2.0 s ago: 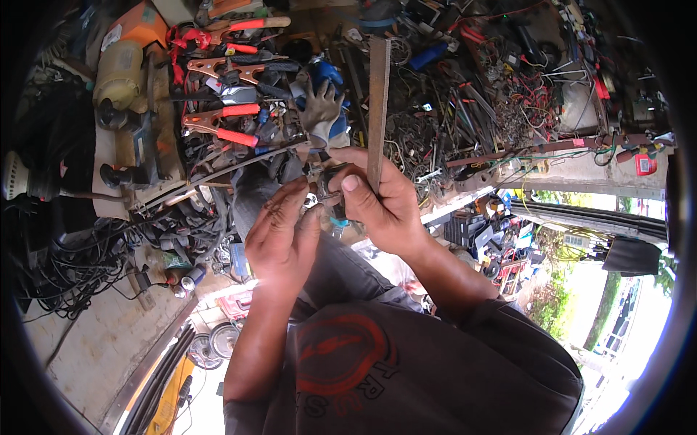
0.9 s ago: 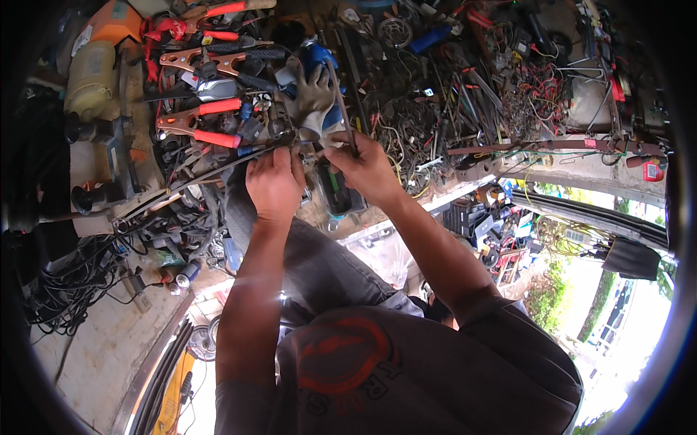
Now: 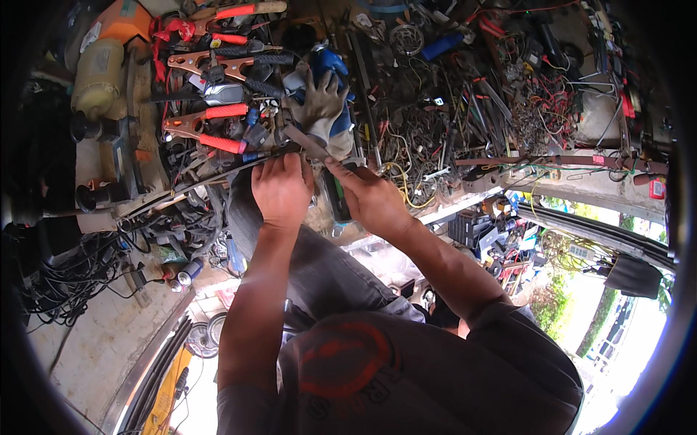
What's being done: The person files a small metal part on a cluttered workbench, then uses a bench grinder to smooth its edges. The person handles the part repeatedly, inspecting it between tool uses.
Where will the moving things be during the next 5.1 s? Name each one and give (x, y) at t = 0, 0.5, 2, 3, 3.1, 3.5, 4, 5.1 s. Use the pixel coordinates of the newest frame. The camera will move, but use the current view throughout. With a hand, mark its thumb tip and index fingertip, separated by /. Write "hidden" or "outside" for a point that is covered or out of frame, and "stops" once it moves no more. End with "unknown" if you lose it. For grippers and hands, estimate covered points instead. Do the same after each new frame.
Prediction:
flat metal hand file: (316, 150) (321, 164) (308, 147) (286, 125) (294, 131) (294, 138) (290, 136) (307, 146)
right hand: (348, 187)/(331, 160) (348, 200)/(332, 170) (344, 193)/(331, 169) (323, 168)/(309, 140) (323, 169)/(308, 140) (330, 177)/(313, 152) stops

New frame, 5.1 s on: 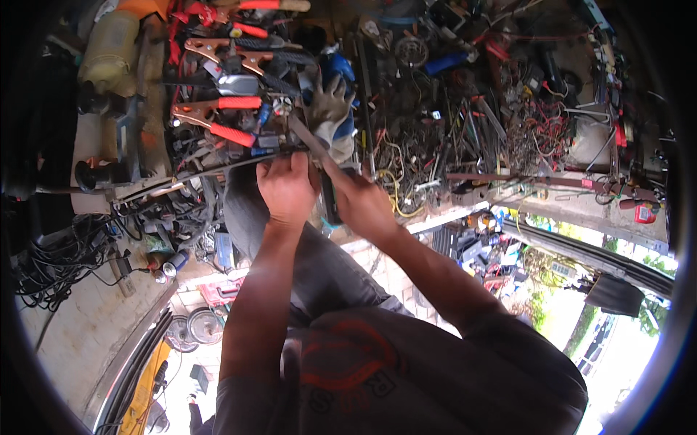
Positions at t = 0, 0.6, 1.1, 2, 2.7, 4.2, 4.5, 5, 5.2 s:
flat metal hand file: (315, 147) (315, 152) (328, 135) (92, 339) (347, 136) (306, 141) (310, 144) (304, 141) (289, 133)
small metal key on a key ring: hidden hidden (304, 194) (183, 398) (313, 183) (311, 153) stops
left hand: (306, 161)/(302, 165) (305, 162)/(302, 166) (285, 209)/(285, 200) (190, 381)/(157, 390) (313, 192)/(304, 197) (310, 163)/(302, 164) stops
right hand: (331, 178)/(321, 148) (333, 176)/(322, 147) (325, 194)/(324, 193) (182, 406)/(163, 381) (344, 167)/(341, 171) (340, 179)/(323, 155) (344, 178)/(325, 150) (341, 176)/(321, 149) (338, 174)/(318, 146)

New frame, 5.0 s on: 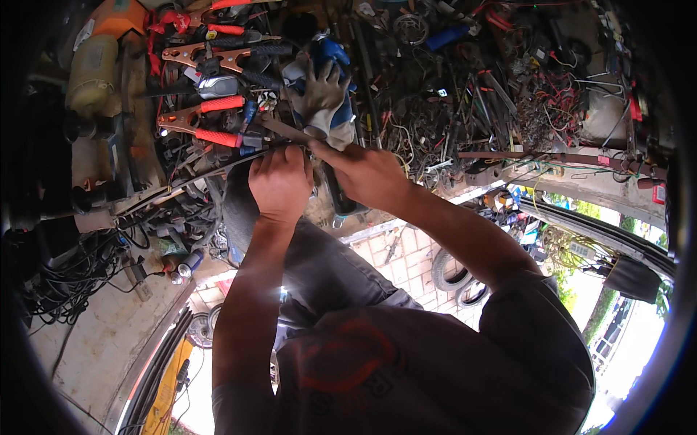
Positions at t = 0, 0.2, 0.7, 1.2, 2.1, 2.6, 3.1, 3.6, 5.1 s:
flat metal hand file: (294, 135) (278, 128) (308, 142) (277, 120) (273, 118) (313, 142) (286, 133) (295, 131) (328, 145)
right hand: (337, 166)/(313, 141) (334, 165)/(309, 138) (334, 162)/(310, 136) (329, 158)/(307, 135) (328, 153)/(305, 130) (340, 163)/(313, 141) (343, 166)/(317, 145) (336, 167)/(315, 142) (353, 164)/(326, 144)

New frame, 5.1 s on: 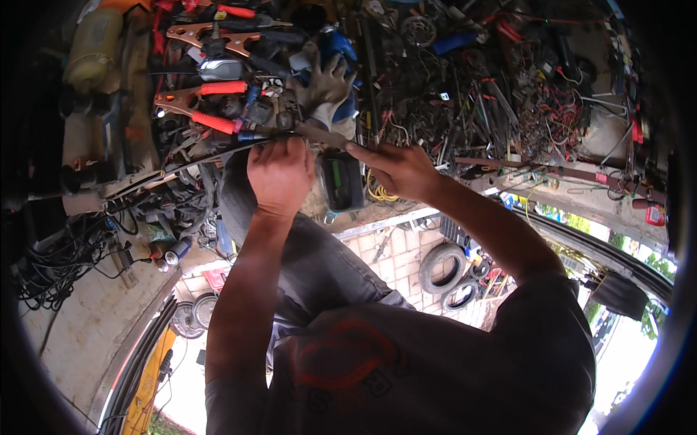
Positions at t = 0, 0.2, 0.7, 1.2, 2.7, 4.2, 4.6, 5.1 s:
flat metal hand file: (331, 139) (301, 129) (300, 129) (320, 136) (245, 69) (175, 208) (270, 160) (369, 147)
small metal key on a key ring: (309, 142) (310, 144) (311, 142) (310, 140) (239, 265) (224, 316) (272, 257) (308, 138)
left hand: (302, 145)/(295, 151) (302, 145)/(296, 151) (302, 144)/(295, 151) (302, 143)/(296, 150) (243, 281)/(241, 282) (217, 323)/(218, 298) (272, 274)/(259, 256) (306, 143)/(299, 147)
right hand: (355, 160)/(329, 138) (355, 161)/(329, 140) (352, 161)/(326, 141) (343, 162)/(323, 133) (257, 104)/(270, 94) (226, 311)/(214, 280) (280, 243)/(272, 222) (379, 168)/(371, 164)

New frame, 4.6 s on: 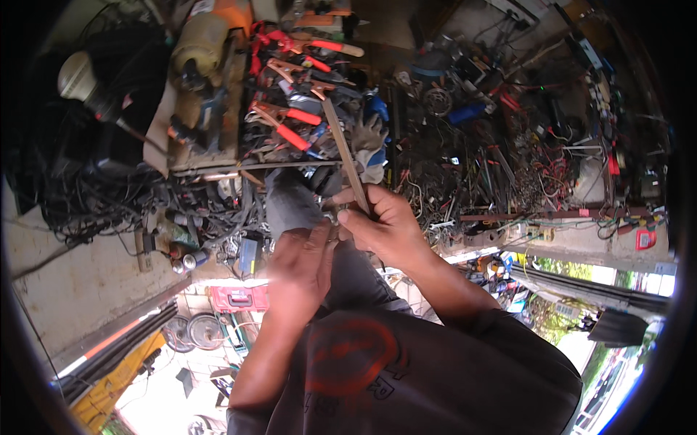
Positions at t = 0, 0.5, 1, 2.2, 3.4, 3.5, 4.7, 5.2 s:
flat metal hand file: (347, 160) (396, 183) (366, 172) (360, 169) hidden hidden hidden hidden
small metal key on a key ring: (332, 226) (353, 169) (350, 169) (351, 168) hidden hidden (180, 382) (174, 372)
left hand: (327, 242)/(325, 222) (350, 173)/(345, 174) (347, 173)/(342, 174) (347, 174)/(343, 173) (215, 291)/(230, 296) (213, 306)/(230, 311) (187, 393)/(196, 387) (182, 394)/(197, 398)
right hand: (342, 215)/(336, 203) (402, 198)/(395, 197) (384, 205)/(377, 183) (375, 201)/(368, 180) (292, 40)/(290, 25) (274, 63)/(268, 47) (173, 366)/(171, 361) (183, 375)/(174, 369)

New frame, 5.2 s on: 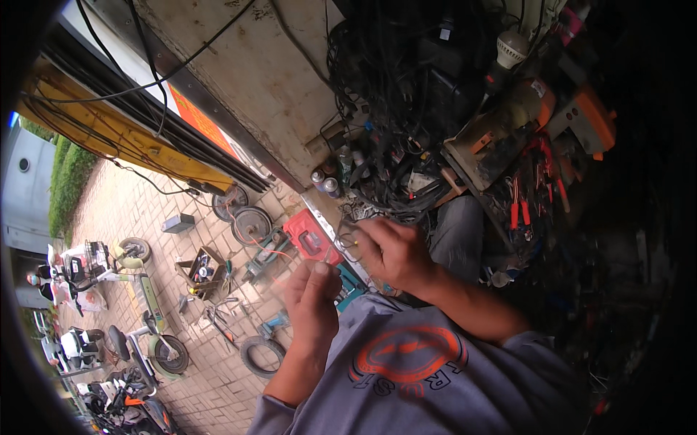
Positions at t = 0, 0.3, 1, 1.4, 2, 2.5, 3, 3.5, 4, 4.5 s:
small metal key on a key ring: (345, 241) (341, 238) (353, 252) (331, 258) (334, 254) (338, 247) (335, 248) (353, 248) (367, 255) (365, 264)
left hand: (320, 259)/(324, 275) (346, 260)/(347, 265) (351, 257)/(356, 262) (330, 268)/(339, 277) (319, 271)/(324, 283) (330, 261)/(328, 271) (327, 264)/(322, 272) (348, 271)/(344, 280) (358, 268)/(361, 277) (357, 274)/(368, 276)
right hand: (346, 252)/(350, 241) (357, 234)/(354, 236) (350, 244)/(356, 247) (341, 264)/(341, 258) (352, 249)/(354, 242) (345, 225)/(351, 228) (341, 223)/(345, 222) (355, 226)/(362, 234) (365, 235)/(374, 242) (363, 249)/(364, 258)

